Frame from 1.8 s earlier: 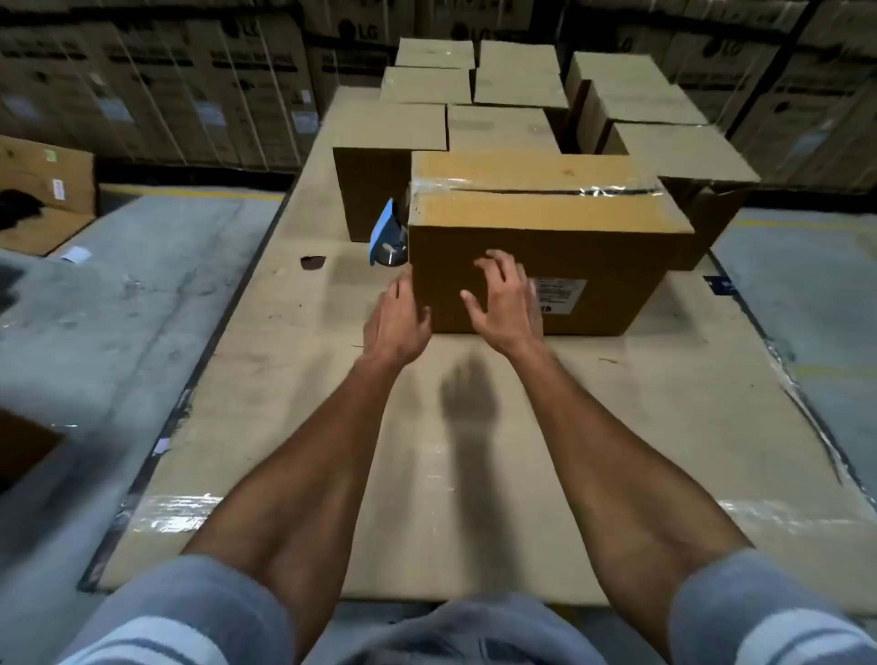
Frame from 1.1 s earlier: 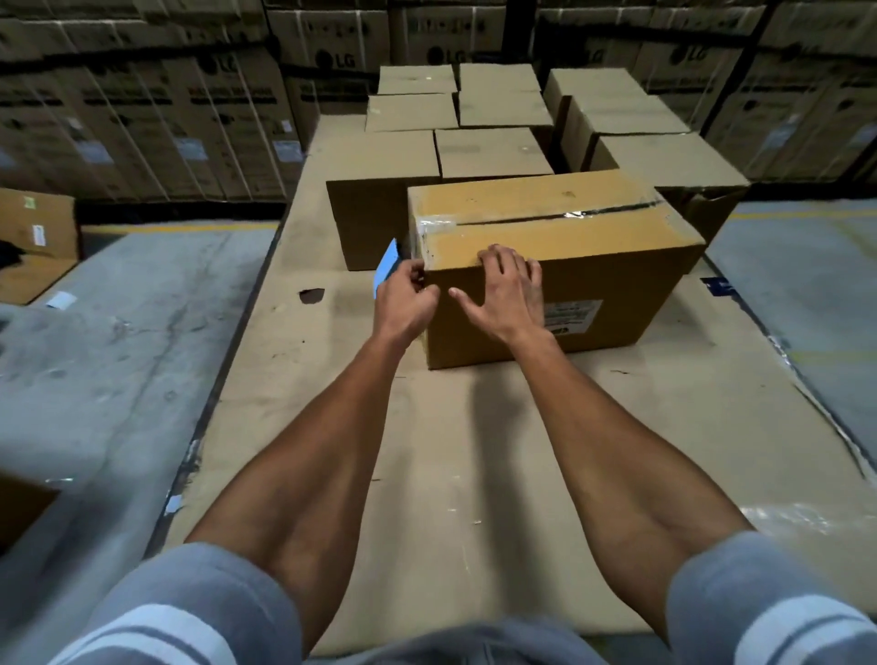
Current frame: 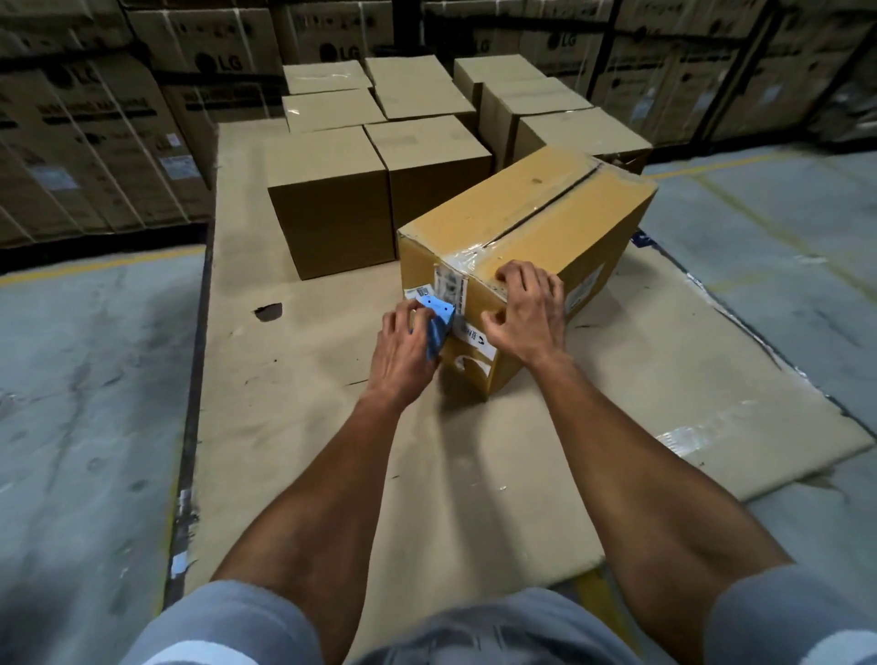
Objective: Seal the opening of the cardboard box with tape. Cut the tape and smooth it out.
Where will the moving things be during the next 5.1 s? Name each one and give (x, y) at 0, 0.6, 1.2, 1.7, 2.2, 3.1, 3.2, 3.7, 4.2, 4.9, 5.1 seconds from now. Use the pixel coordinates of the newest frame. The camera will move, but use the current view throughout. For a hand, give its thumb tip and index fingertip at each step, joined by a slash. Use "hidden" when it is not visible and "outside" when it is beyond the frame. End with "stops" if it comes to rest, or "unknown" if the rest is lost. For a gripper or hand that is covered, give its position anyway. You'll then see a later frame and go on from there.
blue tape cutter with tape roll: (436, 324) (429, 319) (427, 316) (428, 319) (427, 315) (427, 316) (432, 321) (417, 328) (366, 376) (331, 391) (333, 390)
left hand: (439, 362)/(428, 317) (435, 355)/(430, 304) (429, 359)/(432, 302) (424, 360)/(435, 309) (423, 355)/(430, 309) (425, 350)/(436, 300) (432, 347)/(437, 302) (414, 353)/(420, 314) (359, 350)/(370, 343) (333, 382)/(330, 376) (329, 378)/(323, 366)
right hand: (486, 310)/(503, 273) (450, 290)/(472, 236) (443, 292)/(471, 228) (439, 301)/(467, 228) (436, 301)/(466, 226) (440, 301)/(465, 226) (440, 305)/(464, 228) (443, 306)/(440, 226) (409, 379)/(377, 332) (358, 411)/(347, 379) (353, 410)/(342, 369)

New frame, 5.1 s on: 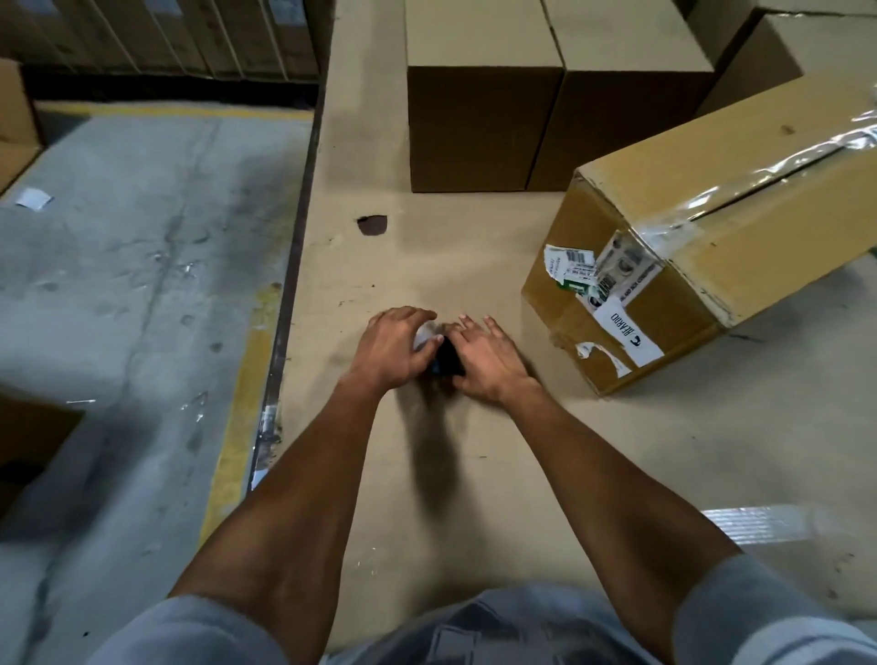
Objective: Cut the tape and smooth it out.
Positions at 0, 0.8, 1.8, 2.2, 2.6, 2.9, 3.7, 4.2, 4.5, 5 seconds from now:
yellow-brown cardboard box with labels: (717, 224) (729, 235) (737, 235) (735, 234) (737, 235) (737, 236) (736, 234) (734, 239) (740, 245) (756, 247)
blue tape cutter with tape roll: (440, 352) (481, 366) stops
left hand: (437, 336)/(429, 316) (632, 234)/(651, 182) (639, 253)/(646, 191) (617, 274)/(641, 191) (634, 245)/(644, 194) (616, 265)/(642, 195) (636, 272)/(671, 212) (634, 269)/(653, 232) (674, 267)/(673, 214) (756, 330)/(745, 259)
right hand: (452, 375)/(448, 323) (668, 231)/(720, 195) (637, 251)/(692, 204) (622, 271)/(682, 205) (640, 253)/(694, 204) (626, 283)/(688, 205) (641, 267)/(694, 211) (652, 279)/(670, 239) (692, 261)/(694, 229) (805, 275)/(797, 246)

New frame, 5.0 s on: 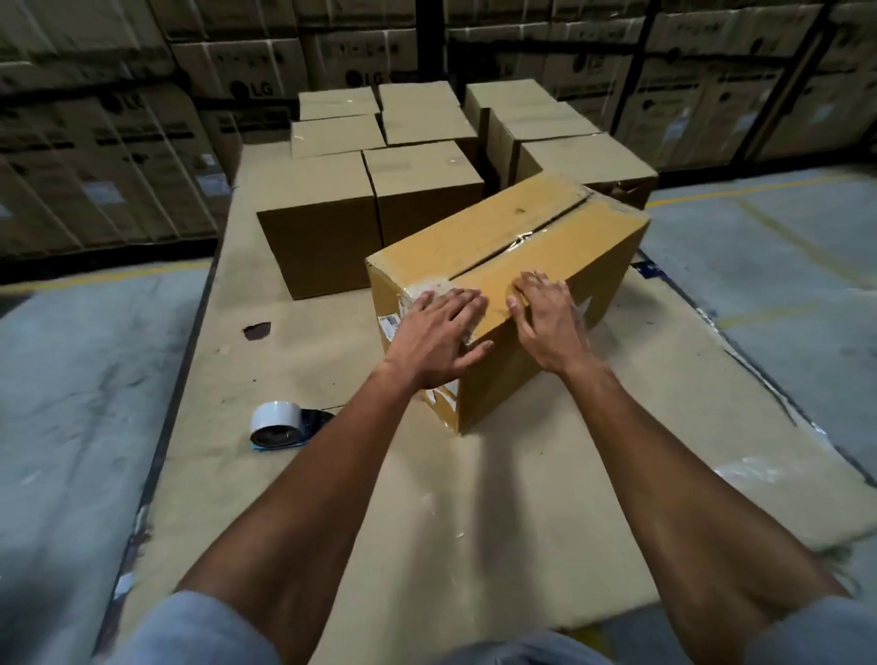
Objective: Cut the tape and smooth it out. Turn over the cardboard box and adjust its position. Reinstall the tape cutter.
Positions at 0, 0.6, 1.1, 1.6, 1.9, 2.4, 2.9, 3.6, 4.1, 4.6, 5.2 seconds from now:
yellow-brown cardboard box with labels: (510, 288) (503, 288) (498, 285) (495, 283) (493, 281) (477, 273) (468, 259) stops
blue tape cutter with tape roll: (288, 426) (288, 426) (288, 426) (288, 426) (288, 426) (288, 426) (288, 426) (288, 426) (278, 417) (267, 419) (268, 424)
left hand: (491, 342)/(480, 296) (433, 330)/(399, 273) (439, 323)/(398, 269) (430, 324)/(392, 260) (427, 321)/(387, 255) (404, 309)/(408, 245) (421, 290)/(400, 224) (358, 383)/(365, 322) (288, 432)/(276, 381) (291, 442)/(281, 391) (290, 438)/(276, 407)
right hand: (512, 298)/(516, 281) (464, 320)/(473, 264) (463, 311)/(476, 252) (454, 308)/(473, 243) (450, 305)/(470, 239) (491, 285)/(505, 234) (480, 267)/(495, 209) (409, 358)/(408, 319) (336, 415)/(347, 406) (325, 428)/(332, 427) (340, 433)/(336, 420)

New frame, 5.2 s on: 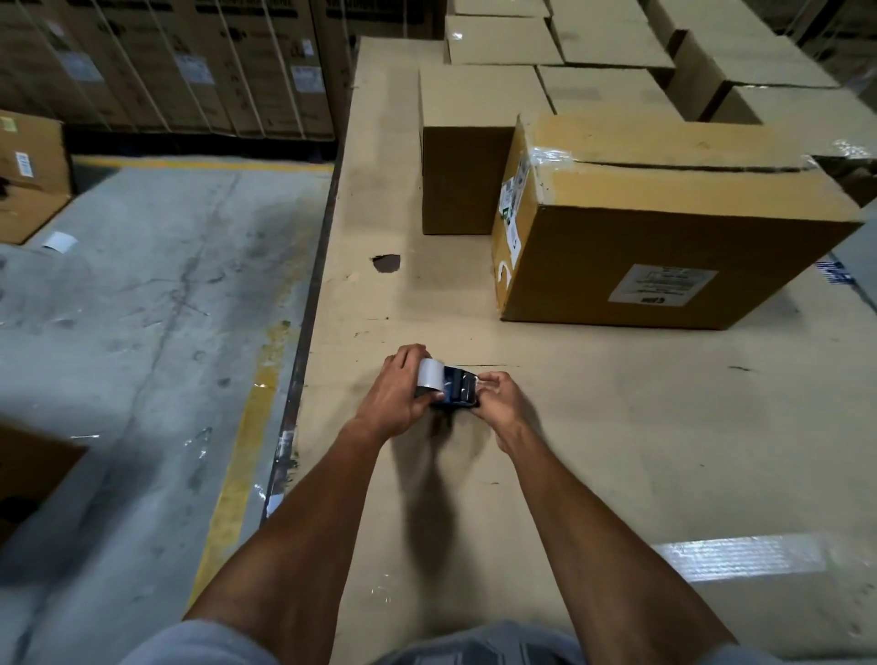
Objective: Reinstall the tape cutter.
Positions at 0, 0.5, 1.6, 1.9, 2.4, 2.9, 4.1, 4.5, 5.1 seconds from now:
left hand: (440, 394)/(425, 357) (439, 401)/(422, 364) (438, 398)/(422, 364) (437, 397)/(423, 366) (440, 398)/(425, 367) (452, 380)/(449, 352) (439, 372)/(427, 342) (422, 369)/(412, 343) (455, 410)/(437, 353)
right hand: (481, 396)/(478, 381) (467, 397)/(472, 388) (463, 390)/(469, 384) (478, 386)/(466, 392) (467, 391)/(466, 397) (480, 394)/(477, 394) (472, 389)/(468, 387) (472, 388)/(476, 387) (487, 400)/(482, 396)

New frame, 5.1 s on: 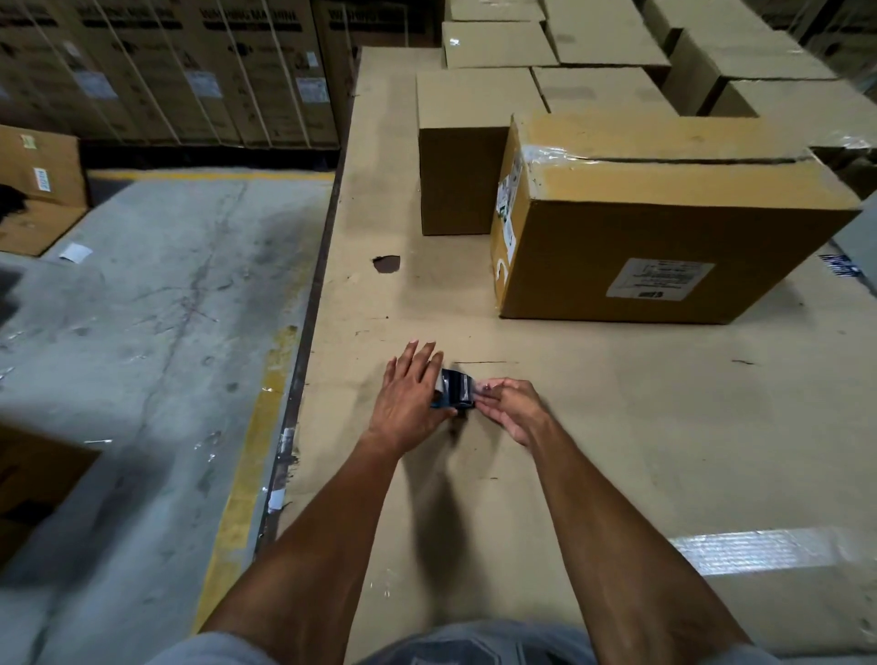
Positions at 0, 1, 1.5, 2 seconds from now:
blue tape cutter with tape roll: (448, 388) (444, 379) (425, 347) (417, 297)
left hand: (454, 406)/(435, 350) (437, 375)/(430, 354) (423, 383)/(420, 335) (411, 328)/(410, 292)
right hand: (486, 397)/(481, 392) (477, 383)/(478, 381) (467, 349)/(465, 350) (454, 289)/(449, 300)

